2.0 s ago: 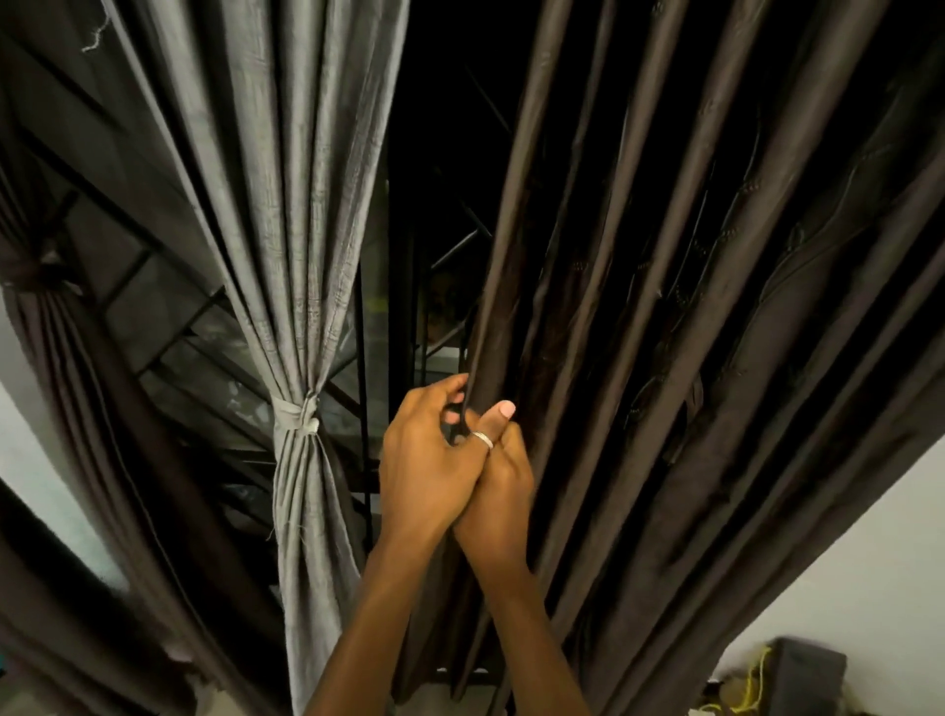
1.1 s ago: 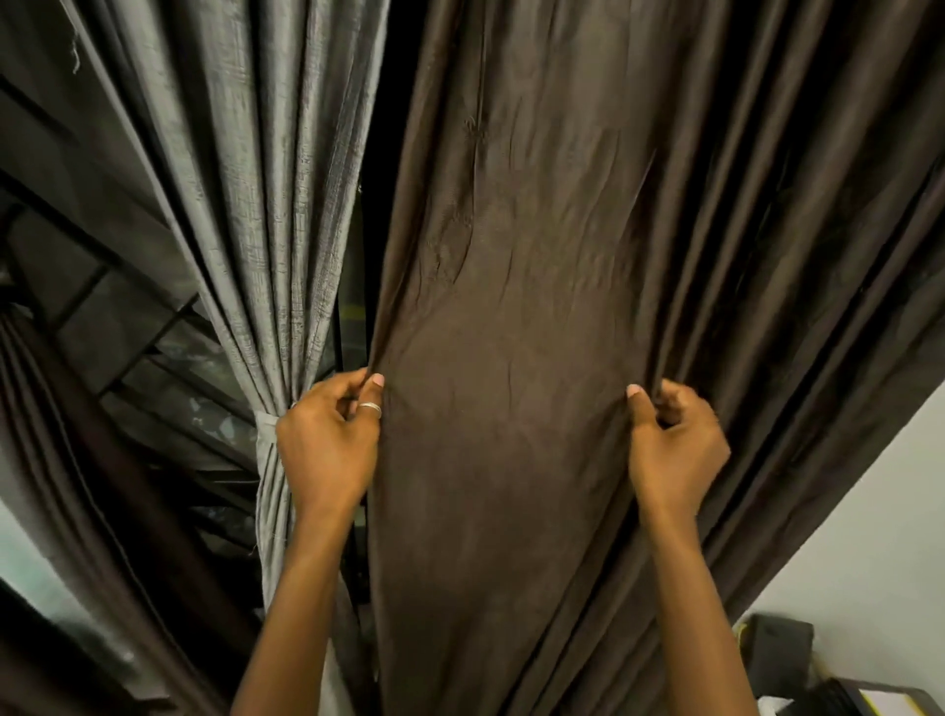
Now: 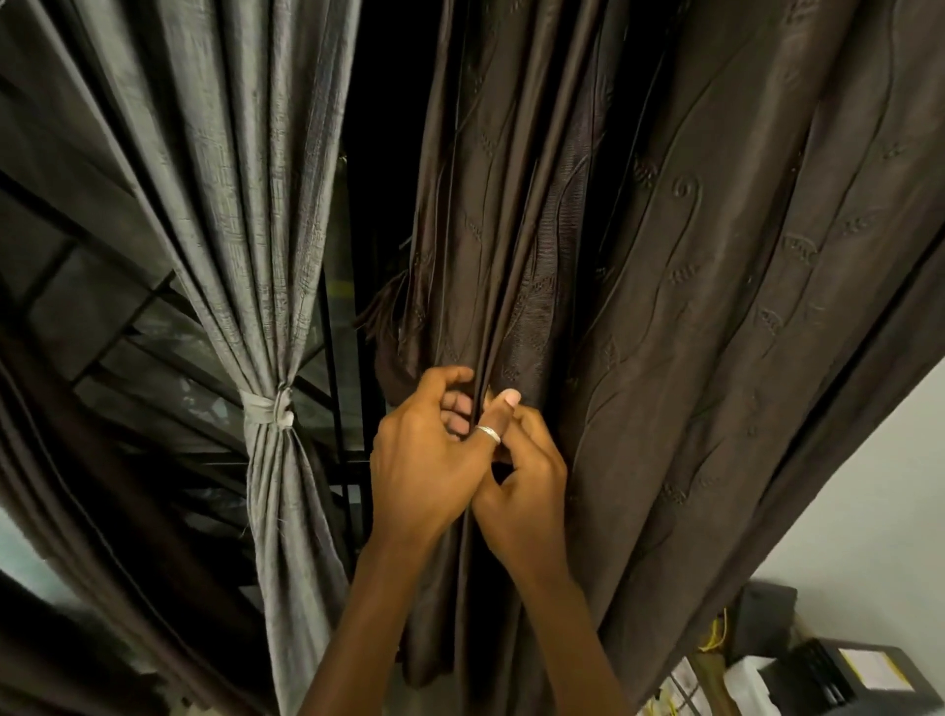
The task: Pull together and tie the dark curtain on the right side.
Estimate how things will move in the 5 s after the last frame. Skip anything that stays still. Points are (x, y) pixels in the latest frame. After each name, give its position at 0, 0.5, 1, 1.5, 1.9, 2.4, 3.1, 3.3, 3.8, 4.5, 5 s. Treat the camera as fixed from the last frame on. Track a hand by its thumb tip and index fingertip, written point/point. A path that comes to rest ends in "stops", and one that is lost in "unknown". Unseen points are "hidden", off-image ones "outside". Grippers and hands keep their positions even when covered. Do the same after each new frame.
dark brown curtain: (576, 332) (584, 337) (582, 338) (592, 345) (573, 340) (566, 333) (595, 334) (586, 337) (545, 338) (540, 333) (534, 329)
left hand: (509, 390)/(470, 368) (452, 380)/(452, 383) (421, 369)/(418, 371) (488, 392)/(488, 391) (492, 392)/(496, 387) (466, 368)/(457, 397) (452, 364)/(443, 396) (480, 379)/(474, 399) (494, 393)/(491, 396) (486, 391)/(481, 394) (486, 391)/(479, 394)
right hand: (476, 434)/(471, 404) (662, 375)/(773, 360) (726, 359)/(729, 350) (555, 410)/(578, 380) (498, 421)/(494, 400) (539, 421)/(539, 389) (733, 361)/(759, 361) (673, 398)/(704, 384) (560, 401)/(578, 390) (589, 389)/(573, 310) (582, 394)/(590, 306)

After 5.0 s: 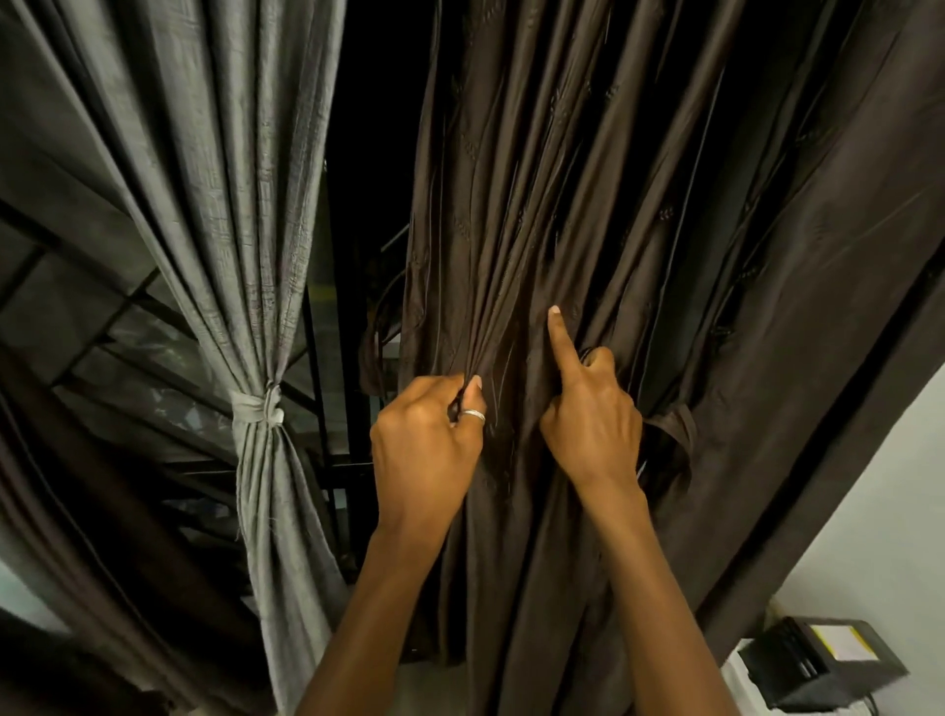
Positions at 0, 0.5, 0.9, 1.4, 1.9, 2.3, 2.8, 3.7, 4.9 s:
dark brown curtain: (517, 325) (511, 327) (518, 332) (510, 331) (519, 328) (511, 320) (503, 316) (504, 315) (484, 305)
dark brown fabric tieback: hidden hidden hidden hidden hidden hidden hidden (549, 353) (537, 305)
left hand: (473, 386)/(465, 389) (480, 383)/(474, 388) (493, 395)/(489, 387) (487, 393)/(489, 387) (506, 373)/(479, 398) (478, 365)/(472, 387) (451, 363)/(457, 350) (495, 354)/(499, 359) (465, 341)/(460, 380)
right hand: (564, 387)/(570, 302) (515, 412)/(519, 374) (508, 409)/(535, 373) (479, 419)/(508, 370) (460, 441)/(463, 423) (524, 364)/(570, 328) (510, 364)/(492, 345) (467, 392)/(490, 352) (511, 303)/(512, 305)

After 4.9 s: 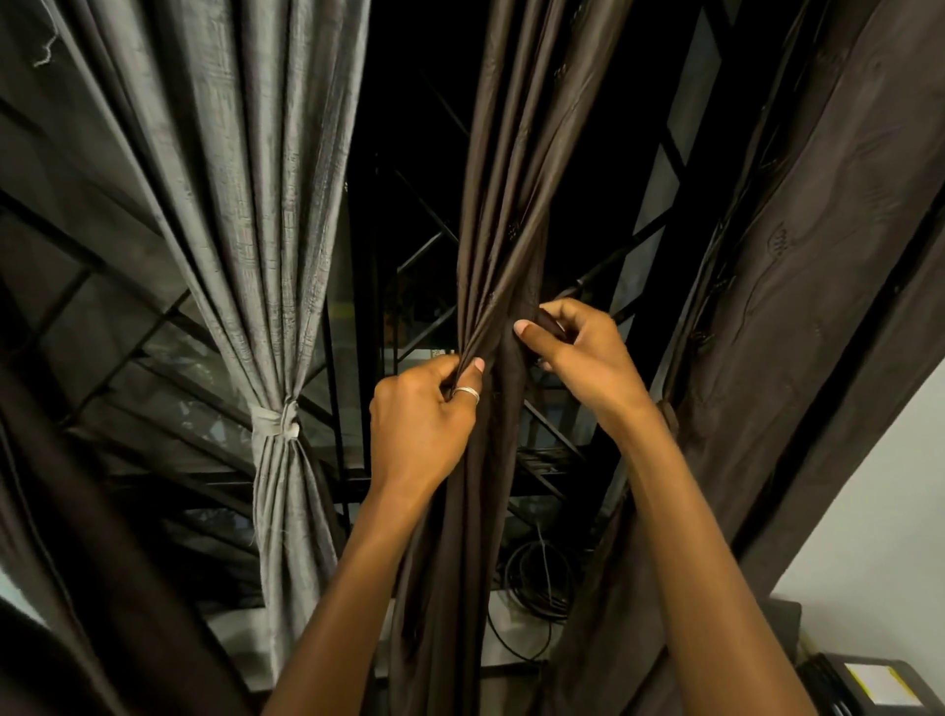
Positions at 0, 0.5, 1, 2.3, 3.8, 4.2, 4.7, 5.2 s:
dark brown curtain: (495, 325) (523, 311) (549, 318) (554, 319) (527, 310) (529, 311) (527, 302) (534, 278)
dark brown fabric tieback: (546, 325) (512, 331) (476, 337) hidden (523, 348) (524, 349) (522, 344) (524, 321)
left hand: (475, 359)/(471, 397) (512, 381)/(510, 383) (498, 357)/(470, 301) (542, 367)/(492, 355) (505, 340)/(511, 347) (510, 336)/(514, 346) (498, 334)/(496, 350) (496, 350)/(505, 344)
right hand: (521, 322)/(522, 325) (488, 332)/(492, 326) (515, 327)/(506, 312) (543, 343)/(533, 339) (495, 390)/(520, 366) (499, 402)/(495, 389) (542, 370)/(537, 356) (530, 318)/(556, 305)

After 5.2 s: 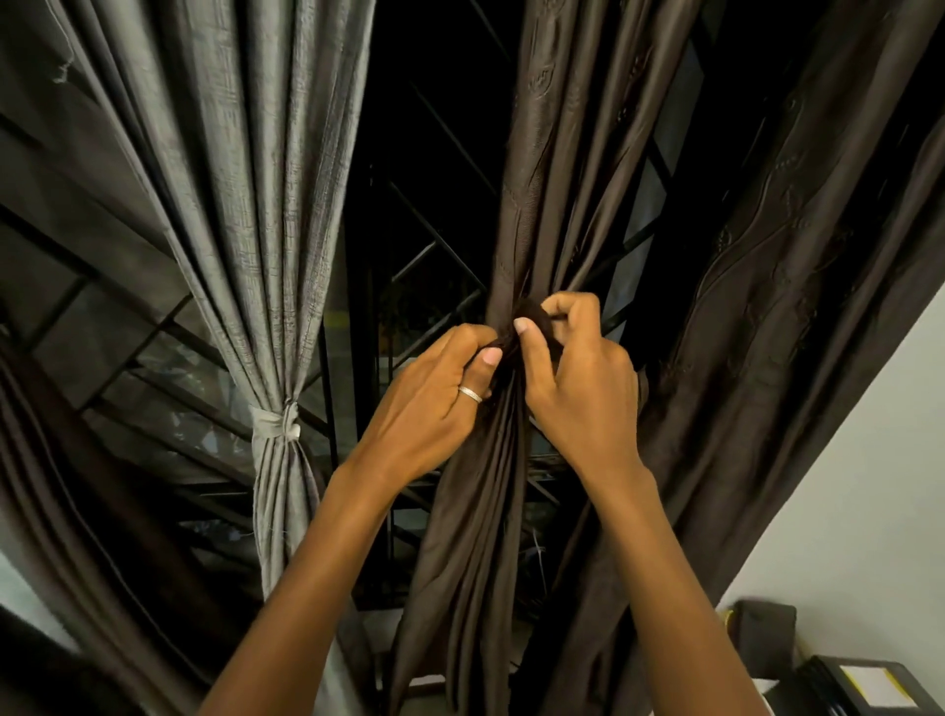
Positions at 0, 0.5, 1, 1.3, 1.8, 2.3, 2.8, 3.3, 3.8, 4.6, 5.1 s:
dark brown curtain: (529, 283) (539, 263) (541, 275) (539, 281) (541, 304) (541, 309) (536, 309) (524, 300) (549, 363) stops
dark brown fabric tieback: (520, 325) (517, 316) (518, 336) (516, 344) (528, 351) (531, 354) (525, 350) (515, 338) (524, 321) stops
left hand: (493, 353)/(501, 348) (498, 320)/(507, 319) (508, 311)/(513, 314) (508, 314)/(516, 316) (508, 322)/(513, 323) (499, 342)/(502, 327) (474, 333)/(476, 321) (462, 328)/(466, 320) (478, 402)/(474, 380) (641, 444)/(634, 425) (746, 445)/(725, 422)
right hand: (525, 322)/(550, 309) (528, 300)/(544, 293) (491, 375)/(523, 335) (508, 363)/(527, 346) (550, 367)/(551, 361) (543, 370)/(551, 375) (571, 363)/(578, 374) (545, 360)/(552, 364) (541, 401)/(549, 392) (664, 457)/(658, 446) (802, 386)/(824, 365)

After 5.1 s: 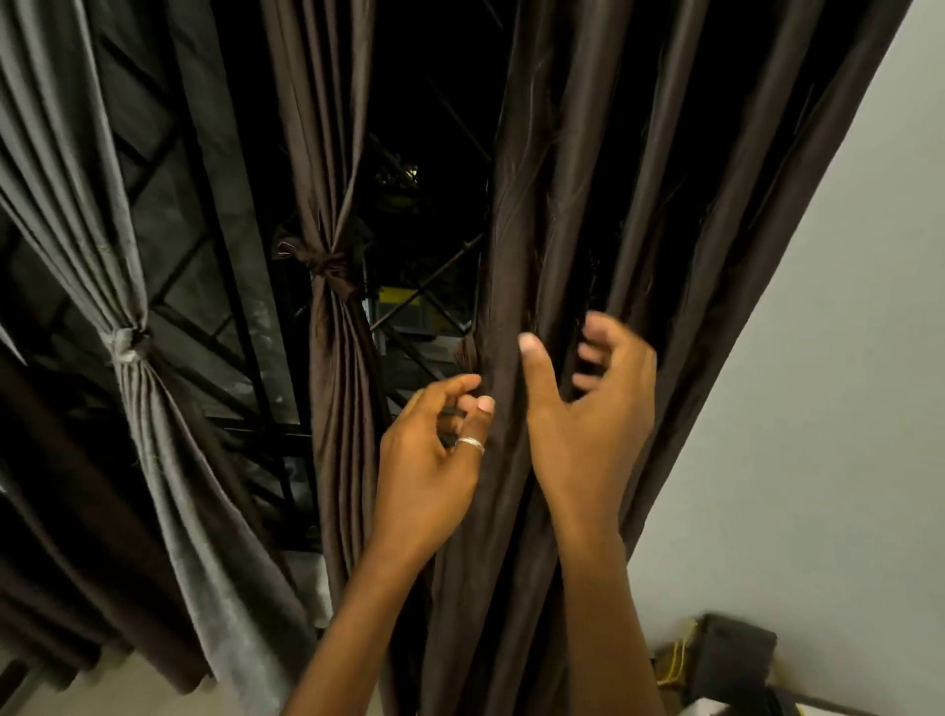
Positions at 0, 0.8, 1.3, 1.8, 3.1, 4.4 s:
dark brown curtain: (613, 295) (578, 296) (559, 310) (547, 314) (590, 315) (577, 362)
left hand: (482, 398)/(480, 375) (448, 386)/(411, 359) (408, 382)/(410, 367) (387, 370)/(387, 357) (462, 398)/(462, 381) (419, 379)/(425, 370)

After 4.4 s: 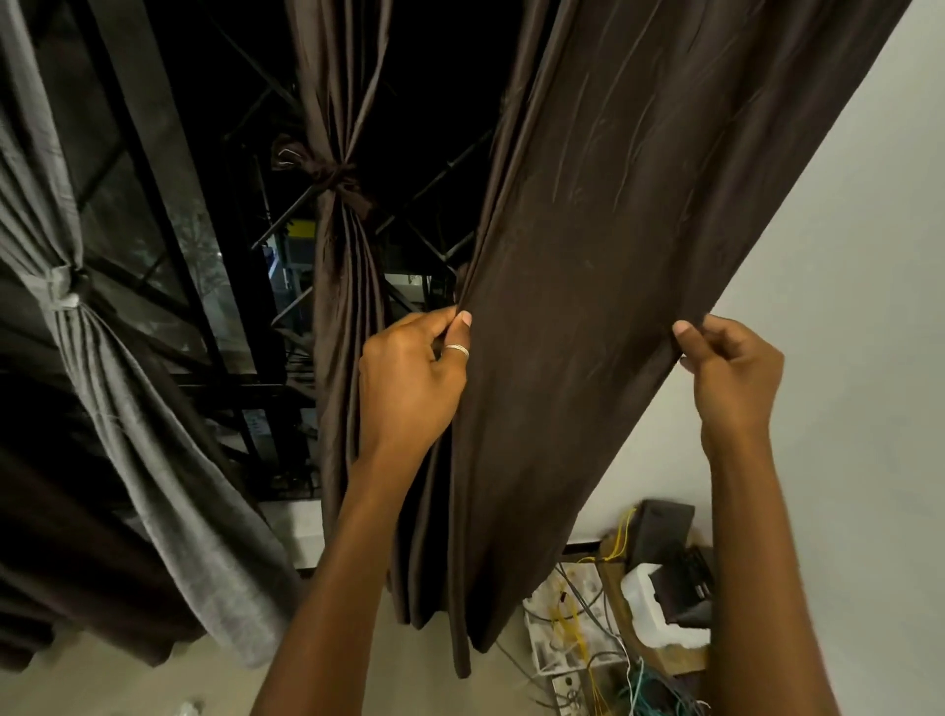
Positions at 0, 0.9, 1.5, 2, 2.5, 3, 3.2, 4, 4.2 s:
dark brown curtain: (583, 288) (634, 288) (629, 280) (627, 281) (585, 294) (587, 282) (589, 283) (578, 283) (579, 287)
left hand: (459, 312)/(457, 302) (538, 317)/(515, 328) (502, 309)/(496, 349) (488, 309)/(483, 340) (535, 339)/(539, 337) (572, 315)/(540, 306) (547, 313)/(543, 347) (530, 298)/(513, 328) (535, 294)/(516, 318)
right hand: (681, 324)/(679, 325) (512, 361)/(505, 353) (672, 322)/(751, 322) (726, 347)/(718, 366) (537, 351)/(527, 338) (519, 379)/(528, 332) (586, 357)/(593, 314) (573, 324)/(572, 283) (580, 327)/(571, 289)

